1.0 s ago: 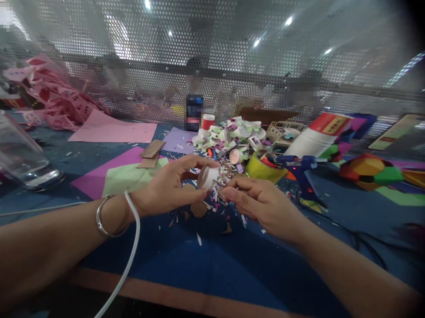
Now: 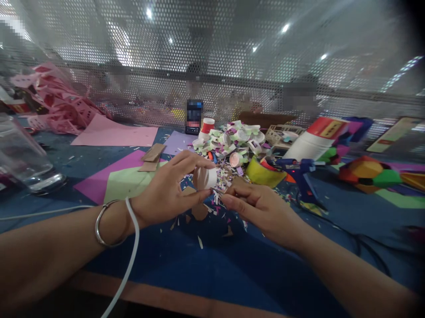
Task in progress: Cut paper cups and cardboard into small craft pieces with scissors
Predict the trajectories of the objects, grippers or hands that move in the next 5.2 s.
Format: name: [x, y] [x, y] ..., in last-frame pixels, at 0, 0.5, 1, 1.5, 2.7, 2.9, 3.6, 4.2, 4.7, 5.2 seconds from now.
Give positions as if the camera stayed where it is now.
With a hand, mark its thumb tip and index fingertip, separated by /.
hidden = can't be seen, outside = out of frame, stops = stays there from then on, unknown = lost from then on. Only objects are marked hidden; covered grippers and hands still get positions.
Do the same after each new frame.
small metal scissors: [221, 192] [223, 190] [223, 190] [223, 192] [232, 193] [232, 195] [235, 193] [233, 198] [232, 195] [234, 191]
white paper cup section with cardboard end: [206, 179] [209, 183] [208, 183] [208, 185] [211, 215] [211, 214] [213, 208] [210, 212] hidden hidden
white paper cup base disc: hidden hidden hidden hidden hidden [208, 201] [211, 203] [208, 205] [209, 215] [211, 214]
left hand: [210, 191]/[216, 167] [212, 195]/[218, 172] [208, 196]/[221, 175] [205, 192]/[222, 178] [226, 202]/[214, 222] [224, 210]/[211, 222] [228, 230]/[223, 213] [220, 209]/[211, 215] [225, 220]/[216, 220] [229, 219]/[219, 221]
right hand: [220, 196]/[233, 212] [224, 192]/[237, 209] [225, 193]/[235, 211] [223, 196]/[239, 213] [217, 203]/[226, 203] [218, 200]/[225, 204] [223, 196]/[229, 202] [219, 200]/[226, 206] [218, 209]/[229, 215] [223, 204]/[230, 211]

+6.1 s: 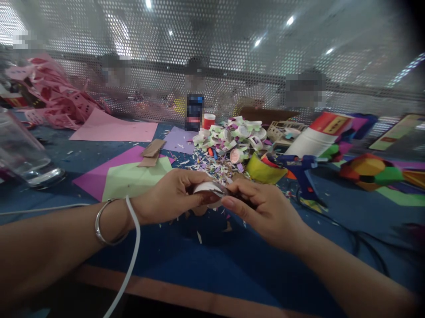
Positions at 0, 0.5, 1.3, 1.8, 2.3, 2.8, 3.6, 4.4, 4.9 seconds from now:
white paper cup base disc: [209, 191] [209, 194] [209, 204] [205, 202] [205, 200] [203, 208] [203, 190] [204, 193] [207, 194]
left hand: [223, 198]/[210, 207] [222, 202]/[209, 210] [227, 205]/[212, 213] [223, 203]/[217, 209] [220, 204]/[213, 204] [221, 207]/[217, 218] [217, 185]/[210, 194] [219, 188]/[212, 196] [221, 189]/[212, 198]
right hand: [221, 198]/[226, 207] [223, 204]/[233, 213] [223, 201]/[237, 214] [224, 195]/[233, 212] [219, 192]/[228, 201] [215, 205]/[223, 212] [222, 187]/[223, 200] [222, 191]/[229, 206] [224, 193]/[231, 205]

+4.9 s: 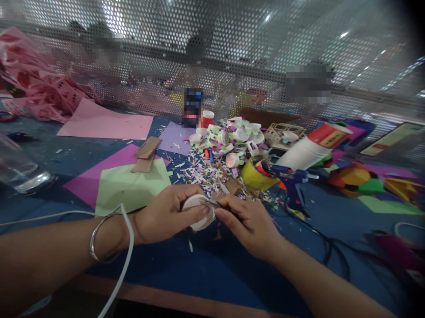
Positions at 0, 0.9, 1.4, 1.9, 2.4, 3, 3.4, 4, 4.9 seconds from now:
small metal scissors: [216, 204] [217, 208] [218, 209] [220, 210] [221, 209] [222, 211] [221, 210] [225, 203] [217, 223]
white paper cup base disc: [199, 212] [199, 217] [200, 219] [203, 214] [203, 210] [203, 213] [204, 216] [197, 212] [194, 221]
left hand: [213, 209]/[204, 215] [214, 215]/[204, 219] [218, 219]/[208, 221] [214, 216]/[208, 219] [210, 209]/[202, 218] [213, 213]/[203, 222] [215, 215]/[201, 222] [210, 214]/[201, 214] [212, 225]/[200, 228]
right hand: [216, 211]/[222, 220] [216, 215]/[223, 223] [220, 216]/[225, 227] [221, 217]/[225, 226] [219, 217]/[227, 223] [221, 218]/[227, 224] [220, 217]/[229, 226] [216, 209]/[218, 213] [216, 235]/[213, 236]

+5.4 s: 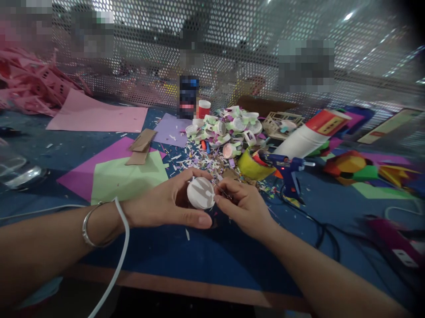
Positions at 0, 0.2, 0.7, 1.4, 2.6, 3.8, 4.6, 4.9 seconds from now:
small metal scissors: [222, 191] [222, 190] [225, 195] [226, 194] [213, 199] [217, 195] [229, 188] [225, 190]
white paper cup section with cardboard end: [201, 197] [200, 195] [198, 187] [197, 190] [193, 185] [195, 186] [214, 187] [209, 188]
white paper cup base disc: [201, 191] [200, 190] [196, 181] [200, 186] [196, 181] [203, 185] [192, 186] [188, 184]
left hand: [214, 219]/[213, 184] [212, 216]/[211, 178] [210, 189]/[203, 197] [210, 201]/[199, 184] [204, 194]/[195, 174] [205, 200]/[209, 172] [201, 201]/[209, 171] [209, 203]/[213, 174]
right hand: [214, 197]/[217, 203] [213, 197]/[218, 204] [211, 198]/[211, 194] [212, 195]/[214, 199] [209, 202]/[214, 205] [215, 201]/[225, 215] [217, 192]/[222, 197] [211, 195]/[214, 198]

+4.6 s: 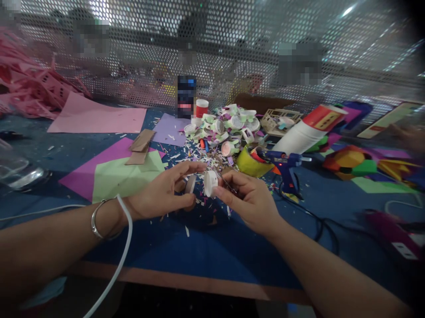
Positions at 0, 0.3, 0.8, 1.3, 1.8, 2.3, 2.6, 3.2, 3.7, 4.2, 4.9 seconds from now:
small metal scissors: [226, 184] [222, 186] [215, 183] [212, 187] [211, 187] [211, 187] [211, 188] [212, 188] [216, 183] [221, 180] [212, 182]
white paper cup section with cardboard end: [211, 184] [206, 185] [196, 171] [198, 175] [198, 176] [199, 177] [197, 176] [190, 176] [197, 196] [192, 200] hidden
white paper cup base disc: [190, 184] [186, 182] [181, 179] [181, 182] [181, 182] [181, 182] [179, 182] [179, 181] [179, 181] [198, 193] [188, 185]
left hand: [199, 198]/[207, 168] [207, 200]/[210, 172] [200, 185]/[203, 160] [202, 187]/[205, 164] [203, 188]/[206, 164] [204, 188]/[206, 165] [199, 189]/[207, 162] [201, 184]/[199, 173] [194, 191]/[209, 191] [199, 206]/[216, 192] [200, 180]/[191, 174]
right hand: [214, 188]/[219, 193] [209, 191]/[212, 194] [210, 189]/[217, 200] [208, 191]/[219, 206] [210, 192]/[221, 206] [210, 191]/[222, 206] [211, 193]/[224, 209] [208, 195]/[220, 204] [207, 193]/[218, 201] [208, 191]/[216, 197] [209, 190]/[215, 196]

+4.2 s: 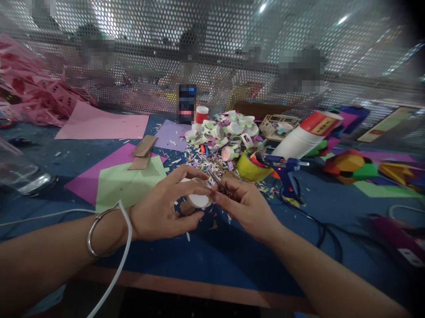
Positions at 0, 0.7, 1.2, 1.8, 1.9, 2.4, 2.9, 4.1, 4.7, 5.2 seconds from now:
small metal scissors: [220, 185] [211, 187] [208, 187] [208, 188] [208, 189] [209, 191] [208, 190] [206, 189] stops
white paper cup base disc: [198, 197] [189, 190] [193, 193] [194, 196] [195, 197] [198, 197] [196, 200] [194, 197] stops
left hand: [199, 210]/[215, 196] [200, 185]/[192, 178] [199, 191]/[191, 185] [197, 195]/[197, 191] [197, 196]/[198, 194] [197, 197]/[196, 192] [202, 196]/[191, 187] [205, 191]/[187, 178] stops
right hand: [208, 195]/[215, 201] [209, 194]/[215, 201] [206, 194]/[214, 203] [208, 194]/[213, 205] [207, 195]/[213, 206] [209, 198]/[219, 210] [210, 197]/[228, 211] [206, 194]/[216, 209] [204, 195]/[215, 206] [205, 193]/[212, 206]

